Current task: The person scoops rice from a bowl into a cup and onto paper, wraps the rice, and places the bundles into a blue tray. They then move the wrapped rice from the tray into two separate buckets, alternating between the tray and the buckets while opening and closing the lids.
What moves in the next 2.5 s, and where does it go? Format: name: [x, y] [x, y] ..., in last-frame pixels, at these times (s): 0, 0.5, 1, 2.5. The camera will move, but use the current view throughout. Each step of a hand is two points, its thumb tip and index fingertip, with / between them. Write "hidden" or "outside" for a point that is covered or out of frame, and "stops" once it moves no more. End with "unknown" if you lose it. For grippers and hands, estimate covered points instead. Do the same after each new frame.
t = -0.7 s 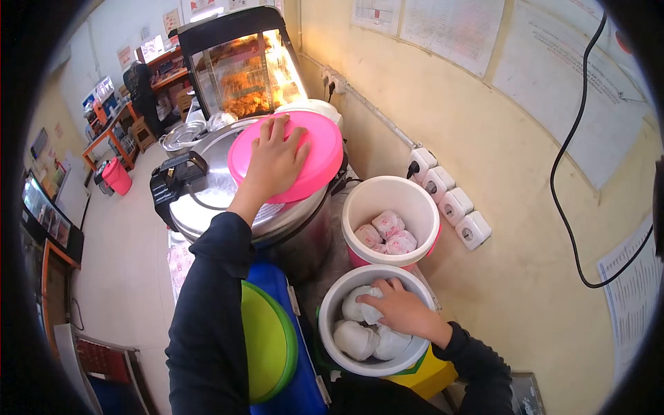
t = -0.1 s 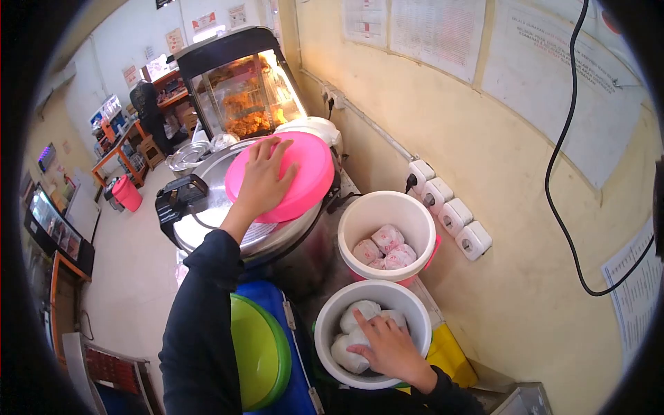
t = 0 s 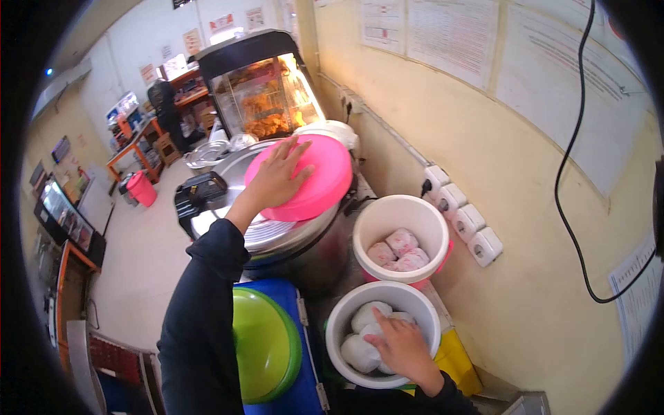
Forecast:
pink round lid: [299, 177] [299, 177] [299, 177] [421, 187]
green round lid: [250, 344] [251, 344] [385, 333] [388, 330]
left hand: [308, 171]/[303, 145] [244, 351]/[254, 326] [388, 343]/[413, 317] [427, 178]/[442, 161]
right hand: [366, 341]/[376, 311] [447, 319]/[448, 307] [467, 335]/[461, 324] [449, 274]/[459, 257]

